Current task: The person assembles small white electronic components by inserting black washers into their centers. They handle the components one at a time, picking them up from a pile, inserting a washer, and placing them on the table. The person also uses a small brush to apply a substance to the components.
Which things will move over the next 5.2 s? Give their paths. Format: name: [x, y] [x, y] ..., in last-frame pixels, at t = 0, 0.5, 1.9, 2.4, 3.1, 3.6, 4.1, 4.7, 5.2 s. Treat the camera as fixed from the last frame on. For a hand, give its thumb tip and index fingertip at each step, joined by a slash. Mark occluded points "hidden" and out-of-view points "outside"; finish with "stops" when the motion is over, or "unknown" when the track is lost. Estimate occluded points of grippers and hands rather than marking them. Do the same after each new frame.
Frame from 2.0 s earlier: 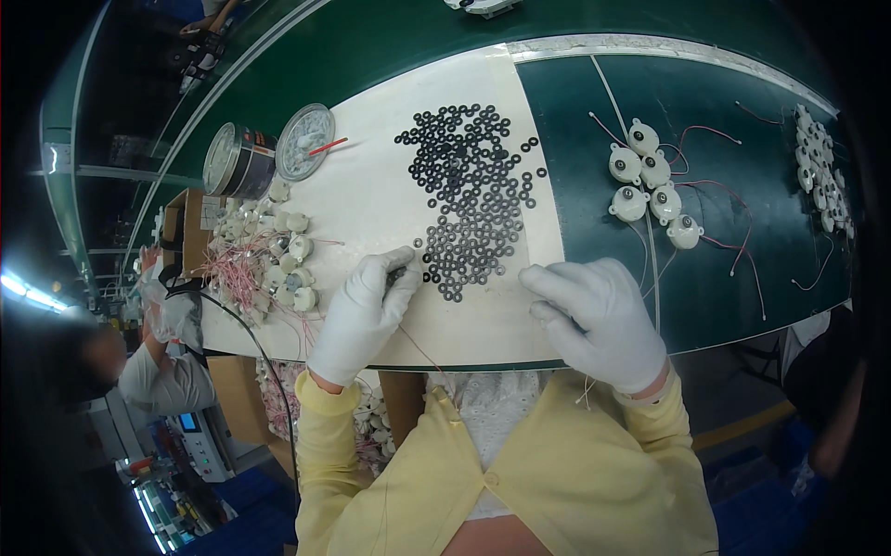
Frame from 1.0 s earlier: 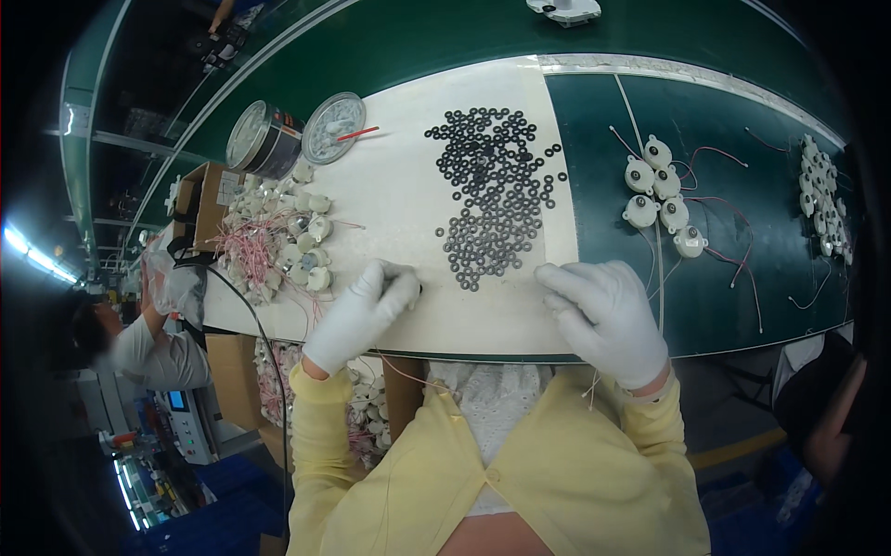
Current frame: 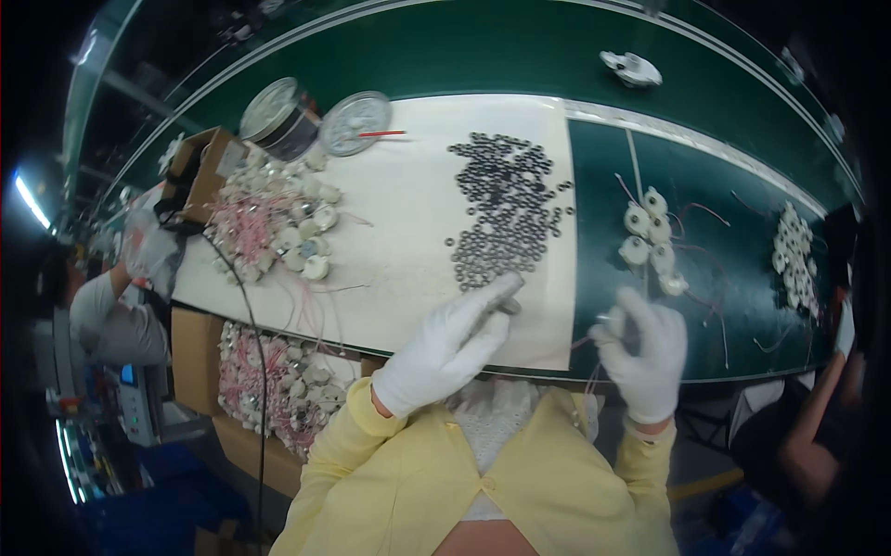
white round component with wires: [613, 324] [659, 289] stops
pile of white components with pink wires: [271, 215] [271, 215] [271, 229] [287, 235] [299, 228] [285, 228] [305, 219] [315, 221] [326, 226]
left hand: [501, 325]/[512, 273] [350, 264]/[319, 227] [339, 221]/[331, 213] [292, 246]/[273, 210] [245, 209]/[251, 186] [238, 266]/[212, 247] [237, 241]/[225, 230] [232, 186]/[227, 176] [264, 167]/[270, 160]
right hand: [595, 331]/[621, 293] [672, 313]/[681, 261] [664, 307]/[672, 270] [662, 314]/[662, 283] [661, 323]/[663, 285] [665, 319]/[663, 284] [671, 322]/[669, 287] [667, 323]/[664, 288] [663, 319]/[658, 289]

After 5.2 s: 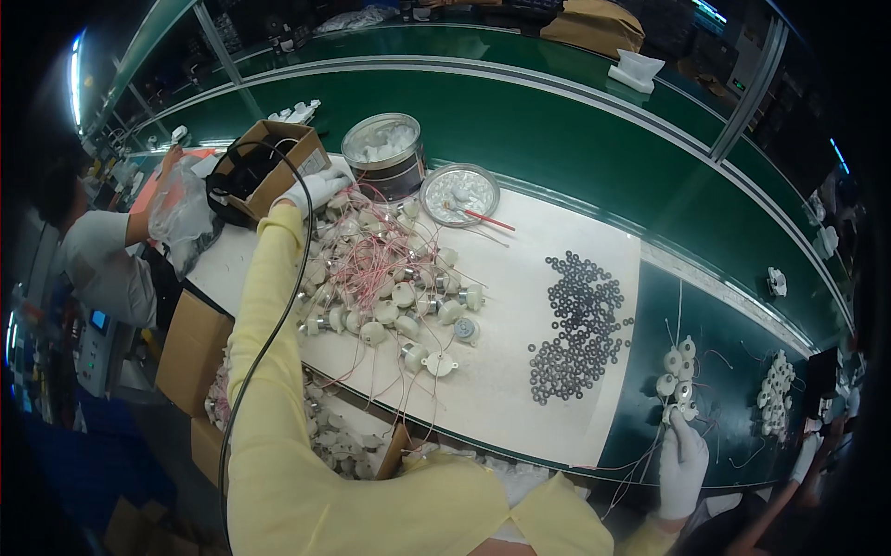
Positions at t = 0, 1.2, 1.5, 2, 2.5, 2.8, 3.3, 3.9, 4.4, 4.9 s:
white round component with wires: hidden hidden [451, 340] [498, 339] [501, 337] [505, 346] [491, 356] [546, 446] [681, 447] [684, 430]
small black washer: hidden hidden hidden [527, 345] [527, 345] [536, 363] [552, 397] [573, 446] [644, 436] [688, 426]
left hand: [342, 188]/[347, 182] [479, 354]/[484, 344] [473, 367]/[477, 343] [498, 342]/[510, 320] [501, 340]/[517, 325] [500, 349]/[521, 332] [497, 361]/[507, 342] [527, 442]/[558, 391] [432, 378]/[444, 347] [442, 384]/[451, 360]
right hand: [669, 438]/[672, 415] [645, 448]/[654, 419] [625, 452]/[633, 423] [614, 440]/[623, 410] [607, 446]/[615, 416] [606, 447]/[614, 417] [607, 443]/[613, 412] [530, 470]/[555, 408] [665, 458]/[685, 431] [681, 456]/[694, 437]

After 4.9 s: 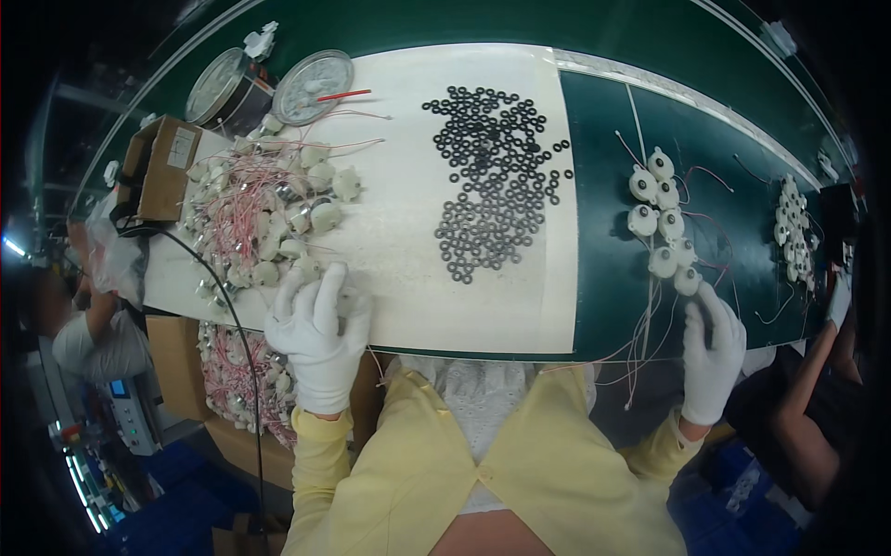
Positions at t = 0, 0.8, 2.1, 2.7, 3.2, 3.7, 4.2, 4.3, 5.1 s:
white round component with wires: hidden [361, 279] [373, 243] [224, 304] [393, 243] [404, 245] [402, 243] [404, 243] [386, 271]
left hand: [357, 295]/[344, 268] [361, 282]/[355, 252] [395, 250]/[389, 215] [208, 287]/[175, 241] [398, 239]/[394, 221] [406, 236]/[389, 228] [405, 237]/[387, 232] [406, 237]/[387, 233] [400, 278]/[383, 268]
right hand: [692, 313]/[704, 287] [540, 325]/[528, 298] [520, 340]/[517, 311] [517, 341]/[517, 313] stops

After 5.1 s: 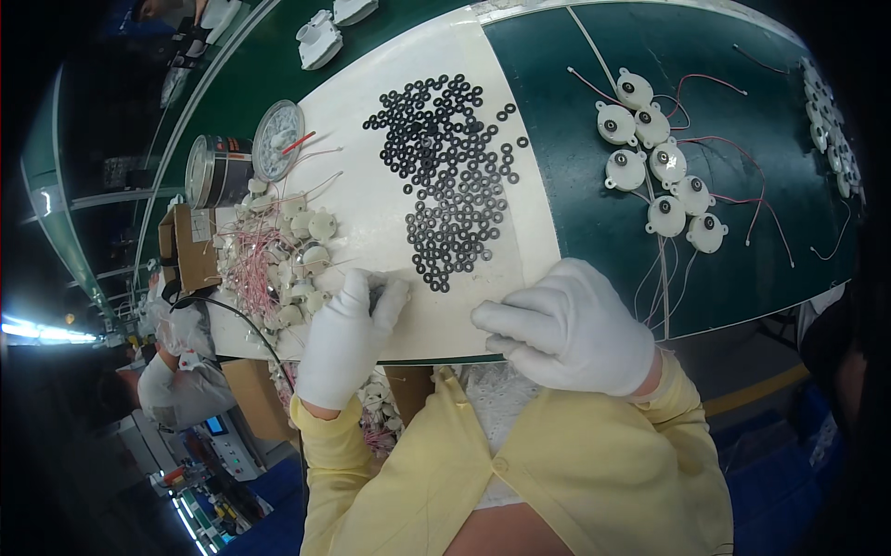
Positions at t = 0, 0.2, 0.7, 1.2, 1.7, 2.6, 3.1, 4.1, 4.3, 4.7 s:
white round component with wires: [383, 291] [377, 301] [364, 317] [374, 318] [375, 282] [387, 286] [351, 310] [462, 320] [492, 331] [724, 277]
small black washer: hidden hidden [394, 290] [394, 290] [394, 290] [368, 299] [354, 304] hidden hidden [725, 268]
left hand: [397, 294]/[380, 289] [390, 298]/[380, 294] [329, 308]/[355, 291] [379, 313]/[376, 302] [384, 291]/[375, 274] [380, 297]/[375, 281] [322, 298]/[357, 275] [444, 287]/[475, 270] [486, 317]/[505, 277] [530, 388]/[554, 343]
right hand: [506, 344]/[490, 320] [507, 340]/[490, 317] [490, 344]/[458, 325] [492, 337]/[468, 314] [491, 341]/[464, 319] [490, 346]/[465, 326] [475, 348]/[452, 321] [453, 338]/[436, 280] [480, 342]/[465, 290] [690, 295]/[708, 247]

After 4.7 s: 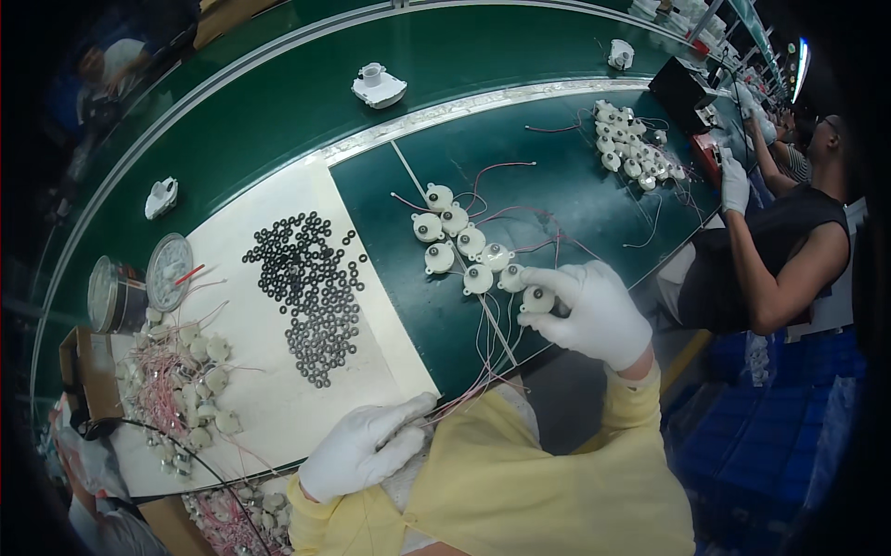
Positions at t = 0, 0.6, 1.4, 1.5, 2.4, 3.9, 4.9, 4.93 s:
white round component with wires: [512, 278] [512, 278] [523, 253] [530, 242] [529, 223] stops
white round component with wires: [537, 299] [502, 288] [500, 279] [501, 273] [500, 255] stops
small black washer: [537, 293] [500, 282] [497, 274] [497, 272] [498, 249] stops
left hand: [421, 441]/[427, 403] [392, 437]/[398, 389] [470, 200]/[444, 170] [473, 196]/[448, 169] [473, 243]/[456, 190] unknown
right hand: [522, 327]/[521, 287] [509, 313]/[497, 263] [502, 301]/[512, 289] [499, 292]/[507, 280] [520, 278]/[523, 271] [537, 260]/[526, 246] [558, 239]/[554, 225] [560, 239]/[556, 224]

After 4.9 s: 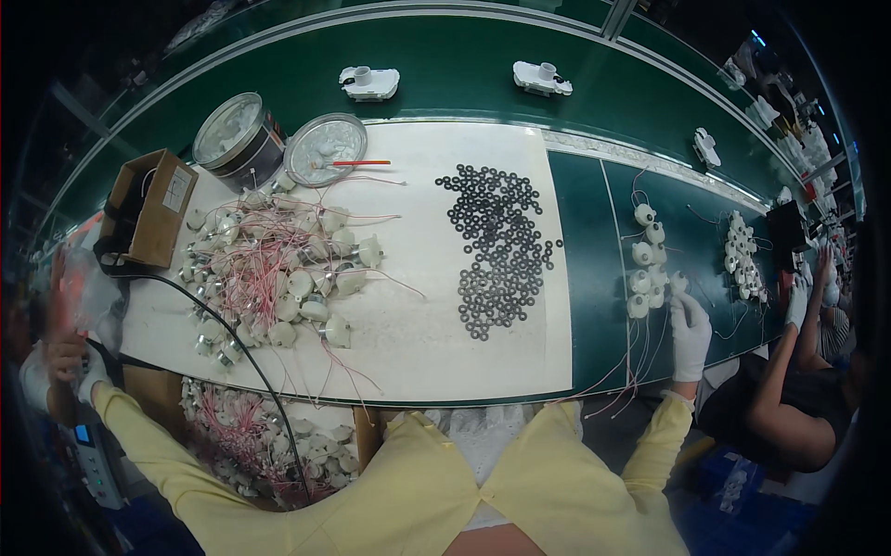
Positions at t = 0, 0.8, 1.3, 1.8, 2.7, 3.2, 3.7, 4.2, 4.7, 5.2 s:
white round component with wires: [369, 252] [371, 255] [441, 266] [433, 293] [469, 304] [460, 307] [417, 286] [551, 392] [668, 313] [656, 294]
left hand: [61, 364]/[58, 346] [351, 243]/[358, 221] [400, 269]/[430, 222] [416, 306]/[413, 274] [421, 315]/[443, 292] [409, 320]/[420, 308] [389, 279]/[394, 281] [474, 392]/[477, 350] [327, 325]/[334, 295] [316, 342]/[324, 312]
right hand: [673, 305]/[674, 293] [673, 305]/[675, 292] [668, 308]/[668, 292] [667, 307]/[666, 292] [666, 312]/[666, 293] [665, 309]/[667, 292] [701, 323]/[703, 304] [523, 410]/[535, 347] [656, 328]/[669, 295] [670, 305]/[670, 286]

